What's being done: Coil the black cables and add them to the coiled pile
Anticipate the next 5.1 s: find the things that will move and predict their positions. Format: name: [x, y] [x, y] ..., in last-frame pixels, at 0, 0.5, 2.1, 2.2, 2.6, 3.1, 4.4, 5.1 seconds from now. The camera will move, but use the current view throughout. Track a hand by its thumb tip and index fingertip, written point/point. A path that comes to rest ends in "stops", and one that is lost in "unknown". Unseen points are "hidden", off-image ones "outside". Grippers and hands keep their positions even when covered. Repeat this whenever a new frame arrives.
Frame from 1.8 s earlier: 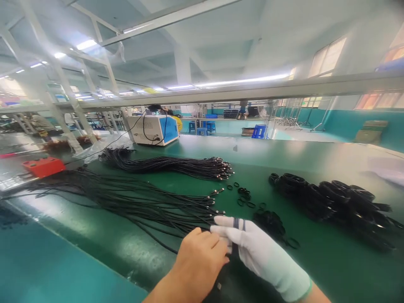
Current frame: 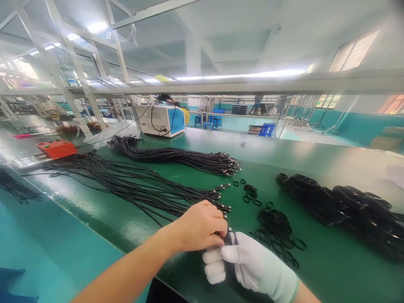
black cable: [230, 252] [235, 261] [234, 274] [233, 272] [230, 254] [233, 249] [257, 224] [281, 206]
left hand: [224, 242]/[220, 240] [231, 244]/[229, 240] [227, 253]/[246, 255] [226, 252]/[246, 255] [222, 241]/[239, 250] [226, 237]/[230, 228] [226, 199]/[224, 202] [251, 195]/[249, 199]

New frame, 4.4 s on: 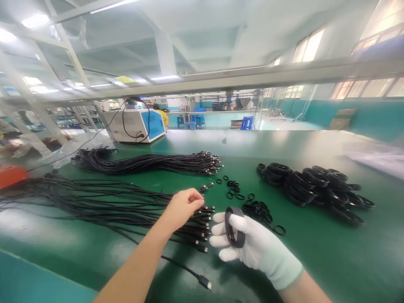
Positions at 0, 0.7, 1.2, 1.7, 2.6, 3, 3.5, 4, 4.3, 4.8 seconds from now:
black cable: [235, 227] [258, 202] [246, 216] [232, 216] [223, 238] [230, 234] [235, 239] [231, 245] [220, 235] [216, 229]
small black elastic band: hidden [233, 192] [221, 212] [210, 255] [228, 262] [208, 219] [227, 236] [229, 238] hidden hidden
left hand: [205, 204]/[205, 207] [232, 194]/[230, 198] [219, 210]/[217, 218] [205, 252]/[216, 241] [229, 272]/[225, 235] [209, 237]/[213, 248] [223, 227]/[215, 223] [220, 228]/[232, 212] [226, 223]/[221, 216] [218, 227]/[215, 230]
right hand: [231, 221]/[218, 223] [246, 193]/[248, 191] [243, 218]/[228, 211] [224, 237]/[219, 215] unknown

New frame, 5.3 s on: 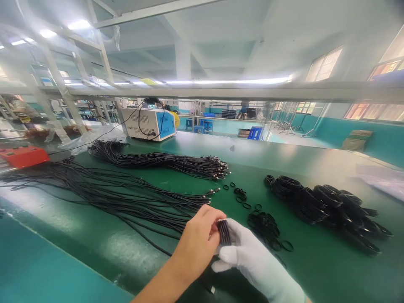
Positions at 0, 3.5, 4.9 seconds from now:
black cable: hidden [195, 198] [228, 242]
left hand: [213, 230]/[225, 222] [169, 184]/[180, 182] [223, 259]/[220, 263]

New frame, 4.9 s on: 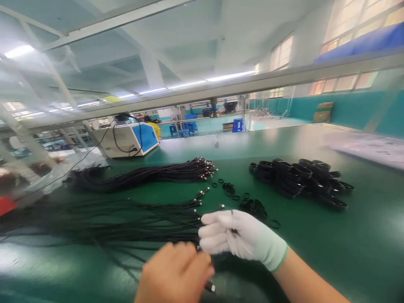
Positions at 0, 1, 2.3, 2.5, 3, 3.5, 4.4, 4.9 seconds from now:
black cable: [211, 242] [218, 263] [212, 268] [213, 261] [220, 234] [210, 290] [218, 236] [205, 270]
left hand: [208, 260]/[209, 264] [211, 255]/[206, 257] [209, 253]/[208, 250] [204, 238]/[210, 242] [209, 264]/[209, 272] [206, 267]/[204, 265] [204, 260]/[205, 272] [205, 263]/[202, 262]
right hand: [222, 216]/[209, 221] [219, 263]/[198, 269] [215, 283]/[212, 269] [216, 278]/[212, 261] [211, 229]/[203, 221] [203, 296]/[194, 295] [210, 227]/[203, 219] [198, 290]/[192, 276]

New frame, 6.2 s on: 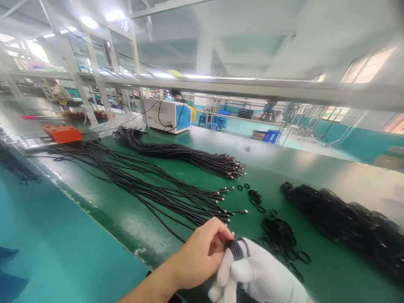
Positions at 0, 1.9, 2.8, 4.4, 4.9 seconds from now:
black cable: [235, 255] [242, 268] [238, 253] [251, 251] [266, 229]
left hand: [225, 251]/[232, 242] [228, 244]/[248, 255] [231, 235]/[230, 234] [263, 212]/[266, 215] [245, 196]/[243, 201]
right hand: [235, 269]/[220, 283] [232, 293]/[219, 239] [232, 251]/[225, 256] [247, 256]/[230, 253] [258, 232]/[246, 215]

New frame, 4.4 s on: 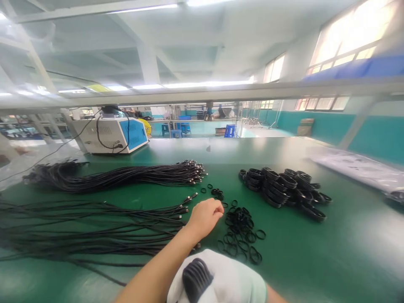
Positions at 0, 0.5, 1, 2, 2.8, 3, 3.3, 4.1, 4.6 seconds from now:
black cable: [197, 279] [212, 241] [200, 268] [206, 263] [197, 261] [209, 254] [206, 265] [193, 251] [187, 253]
small black elastic band: hidden [200, 209] [190, 219] hidden [186, 269] [202, 269] [199, 261] hidden hidden
left hand: [220, 216]/[224, 218] [197, 209]/[198, 215] [184, 225]/[184, 229] outside [186, 267]/[192, 277] [188, 276]/[193, 276] [194, 259]/[187, 251] [199, 240]/[196, 231] [192, 256]/[189, 256]
right hand: [189, 290]/[175, 295] [202, 252]/[195, 234] [188, 292]/[183, 261] [191, 287]/[190, 262] [191, 284]/[187, 260] [206, 289]/[197, 252] [206, 291]/[194, 255] [191, 259]/[190, 226] [186, 277]/[182, 243]

